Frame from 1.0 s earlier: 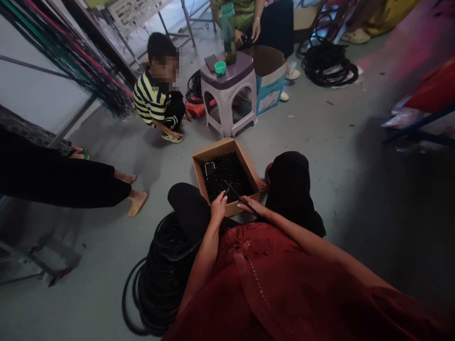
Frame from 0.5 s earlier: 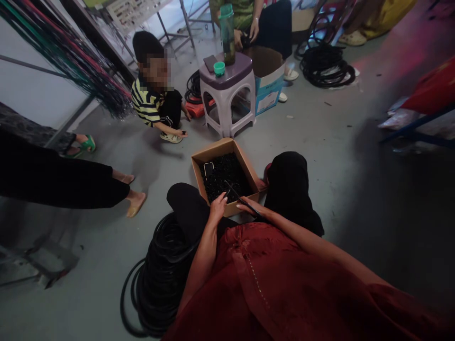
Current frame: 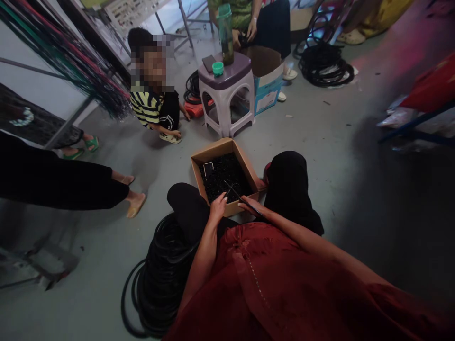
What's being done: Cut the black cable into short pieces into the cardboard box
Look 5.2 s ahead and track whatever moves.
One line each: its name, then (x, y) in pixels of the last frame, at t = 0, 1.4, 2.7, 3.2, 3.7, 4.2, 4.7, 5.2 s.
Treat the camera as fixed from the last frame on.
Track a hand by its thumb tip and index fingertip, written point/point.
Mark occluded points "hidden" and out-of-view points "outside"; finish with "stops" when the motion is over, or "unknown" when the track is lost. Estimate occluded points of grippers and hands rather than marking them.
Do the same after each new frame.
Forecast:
left hand: (226, 198)/(226, 193) (236, 209)/(239, 203) (223, 196)/(222, 191) (224, 197)/(224, 191) (226, 197)/(225, 193) (226, 198)/(225, 193) (225, 199)/(225, 193) (225, 203)/(227, 197)

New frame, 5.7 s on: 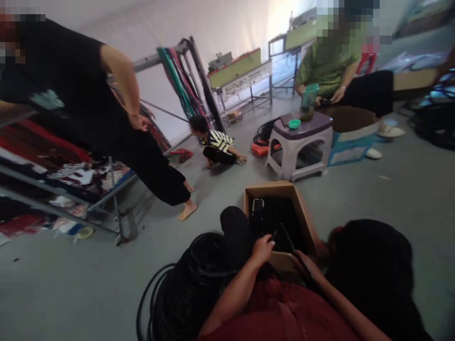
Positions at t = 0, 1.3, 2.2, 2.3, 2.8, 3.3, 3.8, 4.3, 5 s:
large black-handled scissors: (297, 256) (289, 251) (289, 251) (289, 251) (289, 251) (289, 251) (290, 252) (297, 248) (301, 245)
coiled black cable: (191, 284) (200, 278) stops
left hand: (273, 244)/(273, 236) (273, 237)/(275, 234) (275, 239)/(276, 236) (275, 239)/(277, 236) (276, 241)/(278, 238) (277, 242)/(278, 239) (279, 242)/(279, 242) (278, 249)/(281, 245) (290, 266)/(292, 256)
right hand: (289, 257)/(289, 260) (285, 256)/(283, 252) stops

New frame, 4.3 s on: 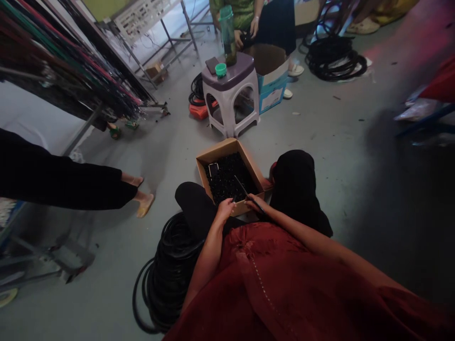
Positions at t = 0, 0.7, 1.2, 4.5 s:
large black-handled scissors: (248, 196) (250, 193) (251, 192) (236, 195)
coiled black cable: (171, 270) (169, 273) (169, 273) (161, 225)
left hand: (235, 204)/(236, 200) (245, 214)/(246, 204) (243, 210)/(244, 203) outside
right hand: (245, 203)/(246, 202) (245, 203)/(246, 197) (246, 199)/(249, 195) (232, 202)/(235, 203)

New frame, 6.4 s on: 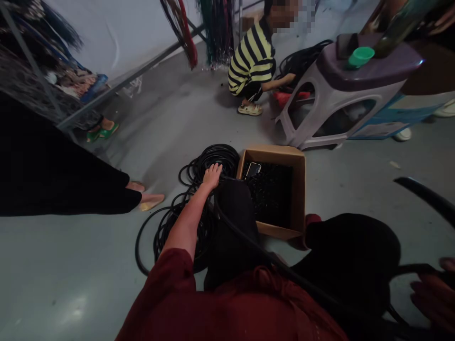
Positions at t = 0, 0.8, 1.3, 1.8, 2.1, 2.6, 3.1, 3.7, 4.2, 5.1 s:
large black-handled scissors: hidden hidden hidden (355, 191) (314, 189) (312, 195) (308, 194) (320, 178) (305, 176) (299, 180)
coiled black cable: (198, 204) (194, 212) (190, 214) (184, 214) (192, 215) (192, 217) (197, 211) (225, 185) (231, 167) (242, 164)
left hand: (218, 181)/(222, 168) (139, 298)/(139, 295) (171, 283)/(170, 284) (182, 279)/(182, 274) (236, 227)/(239, 215) (239, 256)/(246, 241) (289, 216)/(286, 204) (291, 170)/(285, 169) (286, 158)/(285, 163) (290, 167)/(286, 168)

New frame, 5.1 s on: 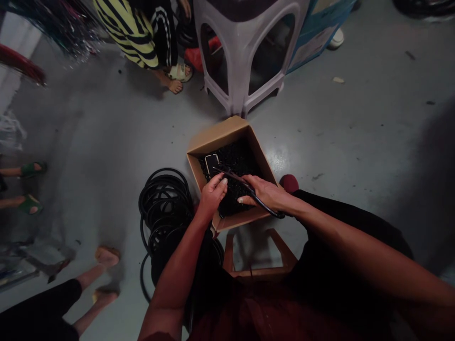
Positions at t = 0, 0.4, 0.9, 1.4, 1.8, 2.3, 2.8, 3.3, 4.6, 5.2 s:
large black-handled scissors: (246, 186) (247, 185) (248, 191) (256, 206) (257, 205) (257, 195) (254, 191) (251, 193) (254, 192) (253, 196)
coiled black cable: (165, 218) (168, 216) (169, 215) (171, 212) (172, 213) (173, 213) (173, 213) (175, 211) (174, 213) (170, 214)
left hand: (227, 179)/(226, 175) (229, 179)/(229, 176) (232, 181)/(233, 179) (241, 192)/(243, 193) (244, 193)/(244, 194) (236, 187)/(237, 181) (227, 173)/(225, 169) (231, 176)/(230, 174) (235, 190)/(234, 184) (232, 194)/(234, 193)
right hand: (239, 200)/(239, 184) (240, 201)/(240, 185) (243, 198)/(245, 193) (255, 211)/(252, 208) (256, 209)/(254, 208) (252, 200)/(252, 202) (245, 193)/(245, 190) (241, 197)/(243, 191) (252, 197)/(249, 192) (251, 202)/(250, 200)

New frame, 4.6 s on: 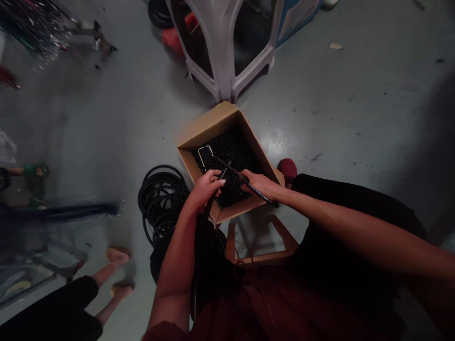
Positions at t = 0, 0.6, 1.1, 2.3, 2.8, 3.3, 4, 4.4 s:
large black-handled scissors: (246, 181) (246, 186) (248, 180) (243, 182) (245, 182) (246, 185) (245, 167) (247, 162)
coiled black cable: (163, 212) (161, 212) (161, 213) (160, 212) (160, 214) (155, 219) (147, 225) (148, 223)
left hand: (225, 182)/(224, 175) (223, 185)/(226, 185) (216, 174)/(218, 168) (224, 173)/(226, 171) (224, 174)/(226, 172) (224, 179)/(226, 175) (238, 190)/(243, 181) (242, 193)/(241, 177)
right hand: (244, 187)/(241, 182) (245, 192)/(244, 190) (244, 186)/(243, 183) (232, 190)/(235, 182) (238, 188)/(240, 185) (241, 190)/(244, 190) (232, 180)/(237, 173) (236, 176)/(240, 169)

